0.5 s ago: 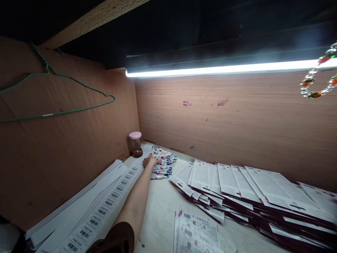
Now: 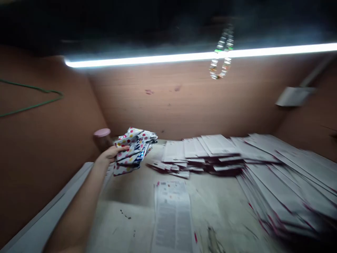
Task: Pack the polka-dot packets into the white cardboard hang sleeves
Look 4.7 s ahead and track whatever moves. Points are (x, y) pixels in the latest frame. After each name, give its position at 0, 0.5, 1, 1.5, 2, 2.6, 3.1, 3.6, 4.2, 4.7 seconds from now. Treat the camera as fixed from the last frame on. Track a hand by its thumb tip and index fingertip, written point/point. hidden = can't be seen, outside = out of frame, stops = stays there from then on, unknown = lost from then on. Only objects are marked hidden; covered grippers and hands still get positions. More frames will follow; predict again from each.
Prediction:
stack of polka-dot packets: (169, 174) (238, 221) (231, 226) stops
white cardboard hang sleeve: (173, 225) (173, 225) (169, 238) (162, 238) outside outside (157, 239) outside outside outside

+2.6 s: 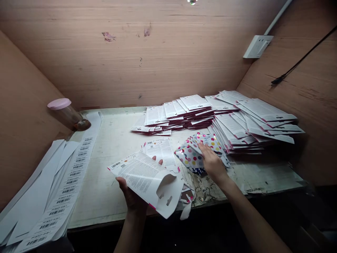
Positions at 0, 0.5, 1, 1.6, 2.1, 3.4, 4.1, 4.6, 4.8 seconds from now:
white cardboard hang sleeve: (146, 183) (149, 173) (167, 182) (168, 185) (166, 184) (166, 184) (165, 178) (180, 163) (211, 103)
white cardboard hang sleeve: hidden hidden hidden hidden hidden hidden hidden (158, 168) (162, 161)
left hand: (116, 178)/(141, 157) (132, 172)/(153, 156) (157, 170)/(165, 166) (169, 229)/(168, 200) (170, 227)/(166, 197) (170, 226)/(166, 197) (160, 200)/(151, 198) (160, 175)/(147, 167) (162, 170)/(148, 163)
right hand: (205, 157)/(197, 145) (175, 198)/(165, 183) (171, 208)/(158, 198) (181, 200)/(176, 200) (178, 195)/(178, 200) (179, 202)/(178, 207) (180, 201)/(174, 196) (192, 171)/(182, 163) (217, 113)/(214, 107)

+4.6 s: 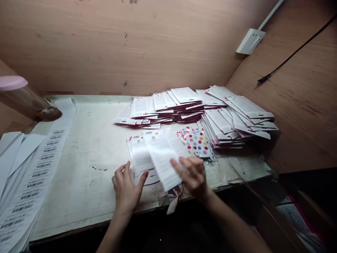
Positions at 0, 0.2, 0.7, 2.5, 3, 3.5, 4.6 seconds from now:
white cardboard hang sleeve: (167, 160) (201, 97) (211, 94) stops
white cardboard hang sleeve: (144, 164) (149, 156) (146, 147) hidden (149, 183) (160, 190) (153, 172)
polka-dot packet: hidden (184, 159) (184, 159) (167, 222) (164, 229) hidden hidden
left hand: (145, 172)/(132, 164) (149, 166)/(133, 159) (138, 167)/(131, 164) unknown
right hand: (180, 167)/(170, 159) (207, 107)/(204, 101) (160, 173)/(155, 171) (189, 225)/(175, 216) (163, 205)/(155, 188) (155, 218)/(150, 208) (159, 184)/(162, 182)

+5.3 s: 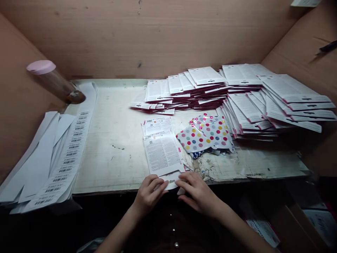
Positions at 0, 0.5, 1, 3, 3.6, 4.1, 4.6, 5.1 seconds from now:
white cardboard hang sleeve: (164, 159) (162, 154) (205, 76) (222, 75) stops
white cardboard hang sleeve: (158, 127) (158, 127) (160, 140) (151, 165) (144, 159) (146, 159) (176, 173) (167, 165)
polka-dot packet: hidden hidden hidden hidden (198, 141) (174, 188) hidden hidden
left hand: (164, 190)/(168, 183) (158, 175)/(152, 181) (161, 150)/(146, 141) (130, 166)/(161, 152) (122, 145)/(144, 135) (126, 148)/(157, 140) (160, 149)/(157, 142) (177, 203)/(176, 171)
right hand: (182, 195)/(177, 186) (169, 179)/(166, 168) (221, 78)/(217, 74) (167, 191)/(153, 180) (205, 151)/(197, 140) (183, 183)/(169, 173) unknown

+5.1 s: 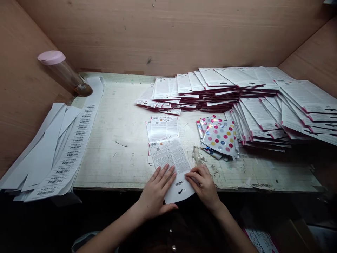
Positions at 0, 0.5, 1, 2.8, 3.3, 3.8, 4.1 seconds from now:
white cardboard hang sleeve: (172, 167) (171, 167) (172, 162) (234, 80) stops
white cardboard hang sleeve: (164, 130) (164, 130) (164, 130) (165, 138) (167, 167) (159, 168) (157, 169)
polka-dot packet: (220, 136) (220, 136) (220, 136) (220, 136) (220, 136) (217, 140) (215, 143)
left hand: (178, 207)/(179, 174) (177, 206)/(178, 174) (169, 197)/(175, 189) (169, 166)/(160, 157) unknown
right hand: (190, 175)/(186, 175) (185, 174)/(185, 177) (187, 200)/(182, 192) (182, 159)/(179, 155) (191, 179)/(170, 172) (208, 150)/(211, 133) (217, 151)/(213, 137)

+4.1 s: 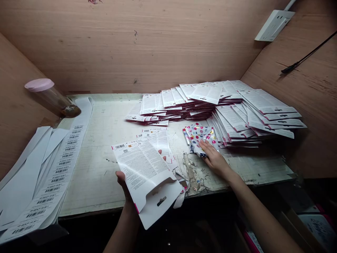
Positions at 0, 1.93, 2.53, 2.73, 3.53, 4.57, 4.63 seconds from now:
white cardboard hang sleeve: (146, 178) (166, 176) (159, 165) (159, 166) (160, 169) (160, 163) (160, 162)
left hand: (115, 171)/(150, 154) (158, 157)/(157, 154) (173, 194)/(169, 167) (172, 197)/(166, 165) unknown
right hand: (204, 155)/(198, 142) (156, 190)/(154, 183) (175, 171)/(172, 169) (171, 170)/(172, 172) (172, 171)/(172, 175) (172, 187)/(169, 186) (172, 182)/(170, 183)

